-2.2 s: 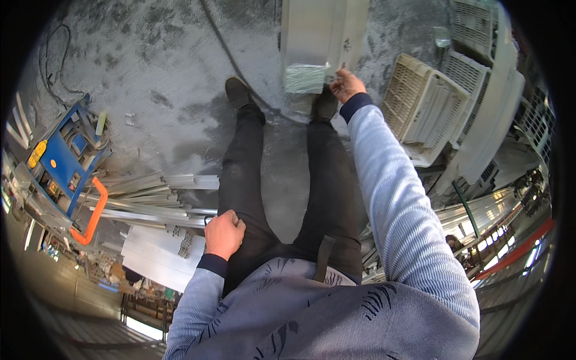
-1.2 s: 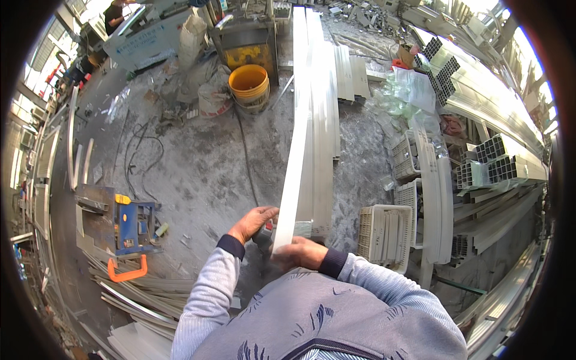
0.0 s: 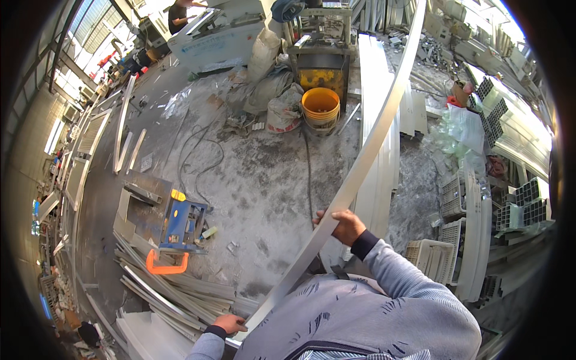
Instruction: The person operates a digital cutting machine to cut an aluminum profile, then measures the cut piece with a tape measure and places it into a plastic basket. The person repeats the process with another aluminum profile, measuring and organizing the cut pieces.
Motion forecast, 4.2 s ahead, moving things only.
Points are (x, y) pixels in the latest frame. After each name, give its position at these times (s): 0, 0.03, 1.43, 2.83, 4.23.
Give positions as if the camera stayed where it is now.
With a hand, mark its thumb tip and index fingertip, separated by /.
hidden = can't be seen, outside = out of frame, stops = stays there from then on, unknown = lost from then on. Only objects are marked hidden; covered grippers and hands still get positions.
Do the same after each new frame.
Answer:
long aluminum profile: (360, 171) (361, 169) (326, 99) (315, 113) (318, 98)
left hand: (246, 330)/(245, 324) (245, 327)/(243, 321) (263, 206)/(263, 205) (302, 210)/(294, 219) (312, 188)/(300, 194)
right hand: (340, 213)/(330, 206) (345, 206)/(334, 198) (317, 95)/(318, 95) (315, 81)/(316, 85) (318, 61)/(317, 61)

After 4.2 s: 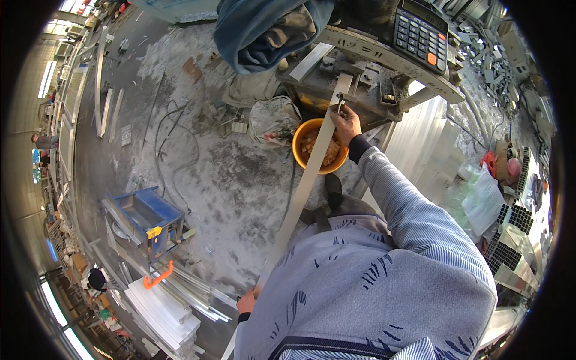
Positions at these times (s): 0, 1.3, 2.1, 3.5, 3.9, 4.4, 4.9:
long aluminum profile: (304, 191) (312, 154) (301, 153) (286, 219) (286, 223) (346, 56) (301, 199)
left hand: (262, 295)/(253, 290) (269, 269)/(262, 265) (268, 247)/(262, 242) (281, 266)/(267, 259) (282, 266)/(267, 259) (283, 261)/(273, 254) (282, 251)/(278, 247)
right hand: (331, 113)/(330, 107) (332, 143)/(338, 119) (430, 116)/(430, 108) (379, 30)/(380, 26) (379, 29)/(380, 25) (389, 31)/(384, 18) (381, 27)/(377, 19)

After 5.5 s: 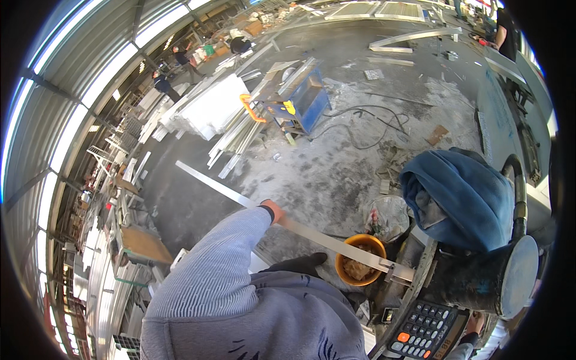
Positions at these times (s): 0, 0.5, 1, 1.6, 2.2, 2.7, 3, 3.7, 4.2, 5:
long aluminum profile: (315, 237) (317, 237) (317, 237) (321, 239) (322, 235) (320, 235) (320, 235) (382, 264) (363, 256) (377, 260)
left hand: (274, 218)/(278, 215) (269, 217)/(274, 213) (267, 218)/(274, 212) (271, 223)/(277, 214) (269, 220)/(277, 209) (272, 220)/(279, 210) (273, 222)/(282, 211) (358, 259)/(364, 248) (282, 216)/(286, 214) (295, 216)/(291, 212)
right hand: (475, 313)/(480, 309) (471, 315)/(474, 312) (464, 314)/(472, 308) (469, 313)/(473, 308) (472, 307)/(472, 302) (475, 308)/(475, 308) (476, 310)/(477, 306) (384, 340)/(391, 342) (347, 264)/(348, 261) (374, 263)/(376, 260)

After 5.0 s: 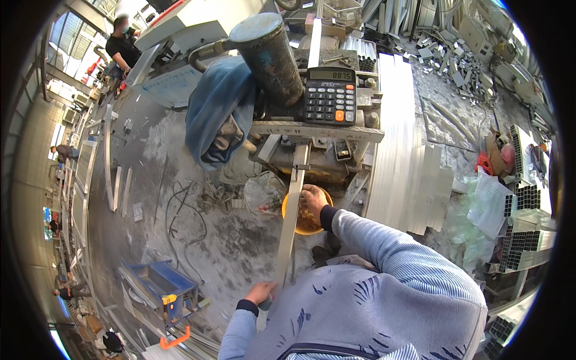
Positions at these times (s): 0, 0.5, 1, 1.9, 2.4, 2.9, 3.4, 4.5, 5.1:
long aluminum profile: (295, 189) (298, 174) (285, 192) (249, 285) (249, 285) (249, 285) (249, 285) (293, 264) (272, 297)
teal and red tape measure: (266, 302) (275, 256) (277, 293) (274, 325) (252, 354) (250, 354) (270, 341) (270, 353) (272, 351)
left hand: (274, 284)/(272, 289) (282, 235)/(281, 244) (271, 269)/(261, 258) (276, 320)/(272, 300) (260, 340)/(263, 341) (241, 343)/(249, 345) (267, 329)/(273, 331) (263, 343)/(269, 346) (266, 341)/(271, 345)
right hand: (302, 193)/(299, 192) (291, 229)/(290, 223) (297, 237)/(298, 234) (272, 322)/(278, 316) (311, 216)/(310, 221) (272, 272)/(270, 267) (268, 300)/(273, 300) (305, 216)/(307, 215) (289, 271)/(290, 265)

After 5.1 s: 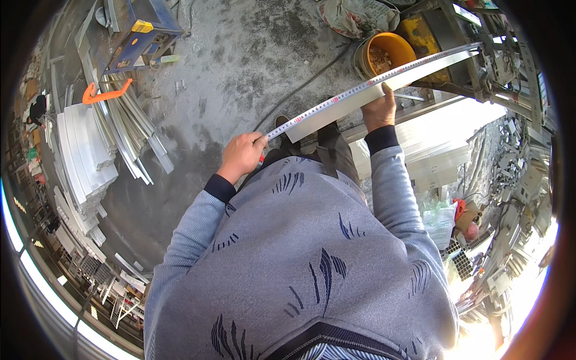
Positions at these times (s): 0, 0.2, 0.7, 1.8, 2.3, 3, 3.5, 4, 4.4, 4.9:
long aluminum profile: (383, 88) (381, 88) (374, 91) (351, 101) (352, 101) (330, 106) (328, 109) (325, 109) stops
left hand: (265, 138)/(261, 148) (267, 139)/(265, 148) (272, 141)/(269, 151) (264, 147)/(267, 150) (267, 147)/(275, 143) stops
right hand: (385, 84)/(374, 79) (366, 86)/(362, 83) (362, 82)/(356, 88) (344, 91)/(343, 94) (344, 89)/(346, 92) (341, 91)/(343, 94) (342, 91)/(344, 92) stops

